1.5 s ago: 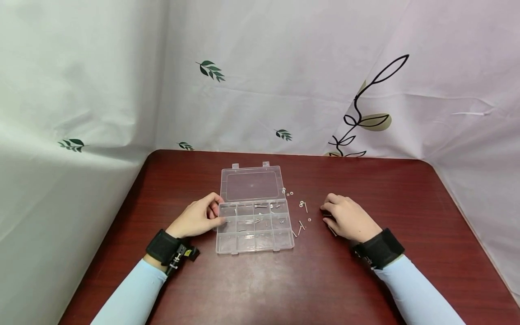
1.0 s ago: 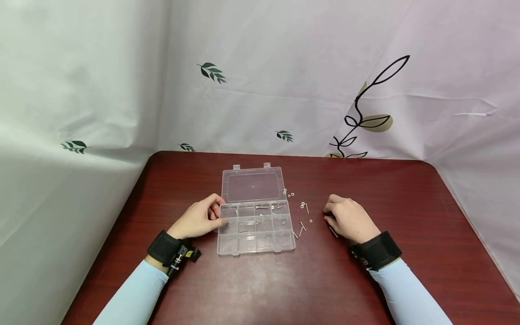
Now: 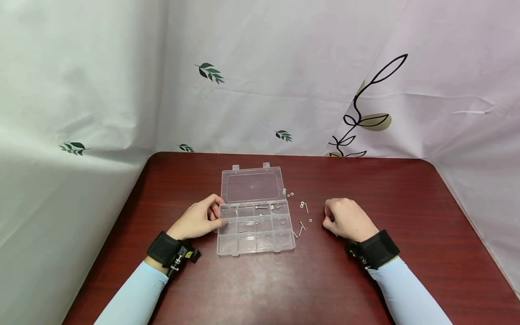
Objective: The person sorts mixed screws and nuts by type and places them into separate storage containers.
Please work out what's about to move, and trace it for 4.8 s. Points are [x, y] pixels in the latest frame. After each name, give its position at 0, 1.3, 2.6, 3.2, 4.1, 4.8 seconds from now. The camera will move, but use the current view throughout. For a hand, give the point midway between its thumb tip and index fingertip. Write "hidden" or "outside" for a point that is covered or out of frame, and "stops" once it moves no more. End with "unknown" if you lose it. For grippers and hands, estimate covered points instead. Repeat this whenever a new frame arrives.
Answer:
silver screw: [327, 217] [231, 208] stops
silver screw: [333, 231] [333, 231] hidden [333, 231] [313, 220] [274, 223]
right hand: [334, 220] [247, 219] [320, 224] [337, 233] [314, 223] [276, 226]

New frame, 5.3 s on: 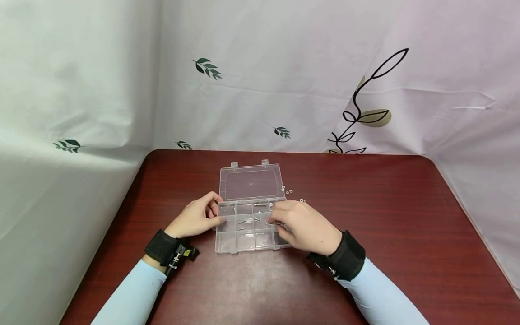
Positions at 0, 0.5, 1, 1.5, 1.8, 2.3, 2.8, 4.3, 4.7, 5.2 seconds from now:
silver screw: [275, 224] [281, 236] [281, 236] [281, 236] [281, 236] [281, 236] [281, 236] hidden hidden hidden
silver screw: [306, 205] [306, 205] [306, 205] [306, 205] [307, 204] [310, 202] [303, 202] [281, 234] stops
right hand: [276, 227] [271, 230] [283, 215] [300, 203] [312, 207] [319, 207] [305, 203] [279, 227] [292, 219] [304, 220]

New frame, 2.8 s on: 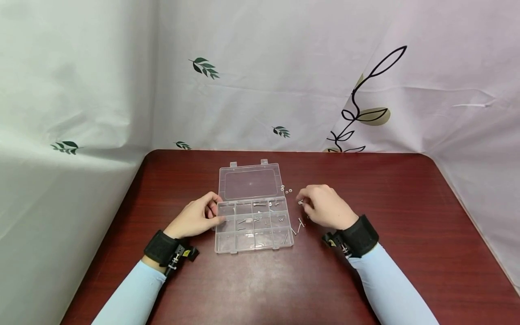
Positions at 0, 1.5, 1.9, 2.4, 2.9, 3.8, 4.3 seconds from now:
silver screw: [302, 201] [280, 234] stops
silver screw: [301, 222] [301, 222] [301, 222] [299, 221] [297, 220] [285, 222] [283, 228]
right hand: [304, 203] [278, 227] [291, 219] [303, 220] [305, 219] [290, 224] [271, 228]

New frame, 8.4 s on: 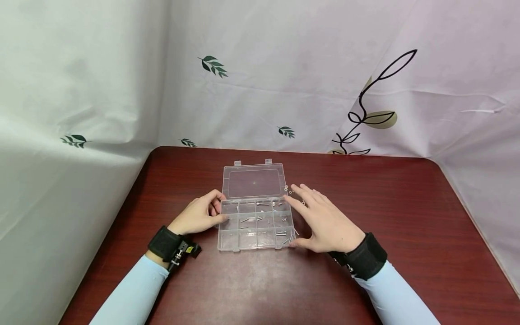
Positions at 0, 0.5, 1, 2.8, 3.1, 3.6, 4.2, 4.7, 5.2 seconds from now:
silver screw: [296, 232] [296, 231] [297, 226] [286, 241] [286, 241] hidden hidden hidden hidden
small silver nut: [287, 187] [287, 187] [287, 187] hidden hidden hidden [286, 186] [291, 188] [310, 200]
right hand: [290, 222] [303, 232] [307, 230] [278, 230] unknown

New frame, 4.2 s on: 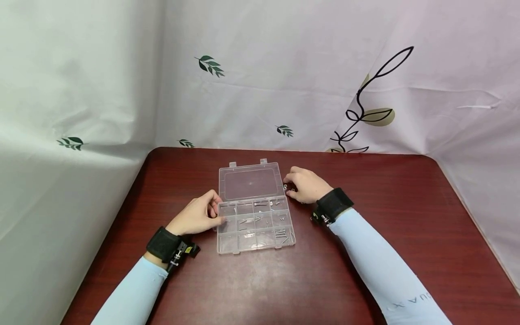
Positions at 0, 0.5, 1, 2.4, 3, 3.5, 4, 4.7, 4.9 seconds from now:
small silver nut: [311, 218] [311, 218] [311, 218] [311, 218] [311, 218] [311, 218] [311, 219] [303, 223] [288, 220]
small silver nut: hidden [293, 188] hidden [318, 203] stops
small silver nut: hidden [290, 190] hidden [315, 205] stops
small silver nut: [285, 189] [289, 189] hidden [315, 201] stops
small silver nut: [285, 185] [290, 187] [309, 198] [247, 232] [255, 236] stops
right hand: [288, 188] [293, 190] [314, 201] [249, 237] [255, 234] [301, 221] [315, 225] [311, 225] [298, 224]

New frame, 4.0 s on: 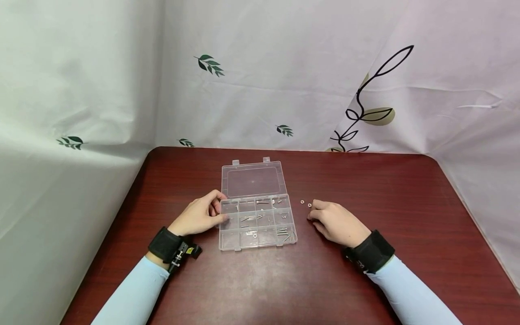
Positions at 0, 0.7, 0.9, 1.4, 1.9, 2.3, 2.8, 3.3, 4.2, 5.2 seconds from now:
small silver nut: [310, 218] [303, 222] [288, 220] [247, 232] [242, 235] [251, 241] stops
small silver nut: [302, 201] [302, 201] [302, 201] [302, 201] [302, 201] [302, 201] [302, 201] [302, 201] [300, 203] [276, 217]
right hand: [315, 224] [311, 224] [298, 224] [258, 235] [242, 239] unknown

